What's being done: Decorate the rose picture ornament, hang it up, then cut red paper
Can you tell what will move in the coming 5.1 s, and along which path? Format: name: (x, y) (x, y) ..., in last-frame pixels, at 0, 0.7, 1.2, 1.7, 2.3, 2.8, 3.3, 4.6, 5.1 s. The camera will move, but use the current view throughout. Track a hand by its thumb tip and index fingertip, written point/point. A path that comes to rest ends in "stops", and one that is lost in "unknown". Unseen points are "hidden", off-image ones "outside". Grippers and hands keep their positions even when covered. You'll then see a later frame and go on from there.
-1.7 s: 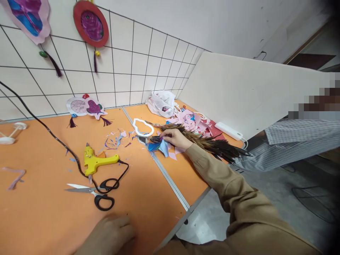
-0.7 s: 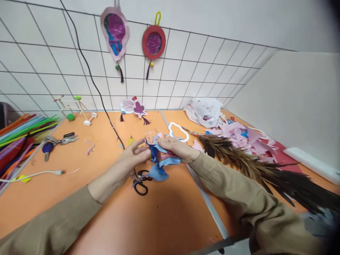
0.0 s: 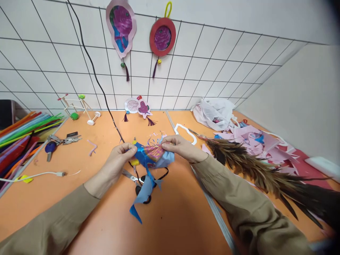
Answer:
blue patterned fabric piece: (153, 154) (146, 175) (156, 203) (162, 196) (168, 205) outside (167, 241) (169, 206) (147, 177)
light blue paper scrap: (144, 191) (146, 200) outside (206, 200) (196, 164) (208, 159) stops
left hand: (141, 147)/(135, 153) (138, 171)/(130, 175) (143, 195)/(151, 190) (153, 195)/(143, 211) (166, 217)/(152, 220) (154, 250)/(142, 244) (168, 222)/(174, 222) (169, 184)/(177, 181) (146, 166)/(141, 165)
right hand: (160, 148)/(165, 151) (164, 172)/(161, 172) (173, 252)/(159, 220) (176, 201)/(175, 188) (193, 153)/(198, 157) (202, 136)/(209, 140) (214, 135)/(212, 134) (167, 182)/(147, 155) (155, 175)/(155, 172)

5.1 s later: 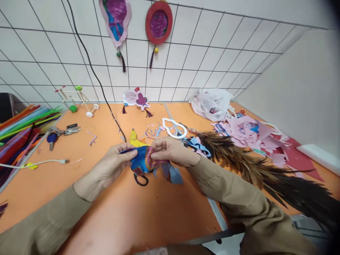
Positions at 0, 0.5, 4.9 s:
blue patterned fabric piece: (143, 160) (125, 170) (108, 201)
red paper sheet: (299, 160) (299, 160) (178, 112)
left hand: (142, 150)/(137, 151) (126, 147)/(119, 150) (130, 172)/(136, 154)
right hand: (150, 158)/(151, 156) (142, 205)/(151, 200) (198, 138)/(196, 135)

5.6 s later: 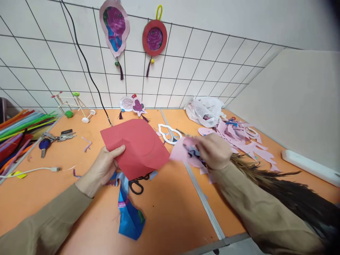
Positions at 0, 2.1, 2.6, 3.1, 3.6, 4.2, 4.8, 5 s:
blue patterned fabric piece: (127, 209) (127, 209) (127, 209) (127, 209) (101, 224) (194, 137) (193, 131) (193, 131)
red paper sheet: (135, 147) hidden (87, 136) (91, 137) (94, 138) (98, 139) (99, 143) (102, 146)
large black-handled scissors: (135, 184) (135, 184) (132, 176) (138, 178) (146, 182) (146, 182) (134, 185) (134, 184)
pink paper scrap: (181, 150) (220, 151) stops
right hand: (196, 140)/(191, 139) (157, 143)/(153, 142) (134, 184)/(136, 184) (147, 185)/(139, 182) (122, 204)/(110, 195) (188, 130)/(189, 131) (146, 190)/(140, 189) (143, 193)/(139, 190)

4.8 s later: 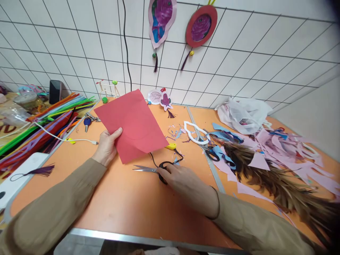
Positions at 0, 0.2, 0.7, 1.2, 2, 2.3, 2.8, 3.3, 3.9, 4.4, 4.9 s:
red paper sheet: (133, 126) (134, 129) (138, 132) (142, 135) (148, 135) (156, 134) (160, 140) (156, 138) (150, 131) (146, 129) (147, 130)
large black-handled scissors: (157, 171) (157, 170) (154, 179) (154, 183) (199, 155) (195, 125) (192, 130) (190, 129) (186, 139) (184, 143) (183, 144)
left hand: (124, 128)/(121, 124) (125, 129)/(124, 126) (128, 131)/(127, 128) (131, 133)/(131, 130) (139, 131)/(139, 128) (146, 126)/(147, 126) (150, 131)/(150, 131) (150, 131)/(148, 128) (145, 124)/(143, 120) stops
right hand: (169, 177)/(162, 176) (165, 180)/(160, 177) (163, 194)/(158, 189) (162, 192)/(158, 187) (213, 183)/(181, 154) (188, 127)/(188, 123) (182, 135)/(182, 131) (185, 133)/(182, 131) (187, 141)/(179, 148) (183, 147)/(176, 149) (181, 148)/(175, 150)

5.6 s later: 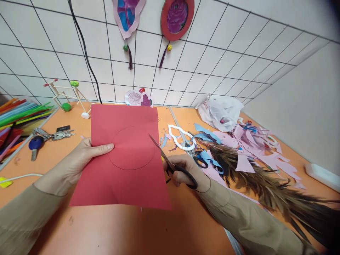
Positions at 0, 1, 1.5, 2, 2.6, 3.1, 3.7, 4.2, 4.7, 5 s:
red paper sheet: (124, 156) (127, 157) (130, 158) (132, 158) (133, 159) (131, 160) (131, 165) stops
left hand: (118, 146)/(118, 140) (121, 149)/(121, 139) (124, 150)/(123, 142) (122, 149)/(123, 140) (122, 150)/(122, 142) (120, 149)/(120, 143) (122, 152)/(121, 148) stops
right hand: (171, 176)/(162, 173) (171, 174)/(166, 174) (164, 173)/(166, 171) (166, 171)/(166, 171) (164, 170)/(162, 169) (166, 172)/(166, 171) (173, 173)/(168, 175) (169, 173)/(164, 172) stops

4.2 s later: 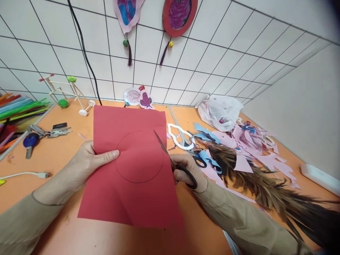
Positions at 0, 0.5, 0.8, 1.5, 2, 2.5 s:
left hand: (121, 152)/(120, 147) (121, 153)/(121, 147) (121, 152)/(121, 147) (118, 147)/(120, 147) (118, 148)/(121, 140) (116, 148)/(120, 140)
right hand: (169, 174)/(163, 172) (168, 174)/(163, 171) (169, 174)/(164, 172) (169, 175)/(169, 176) stops

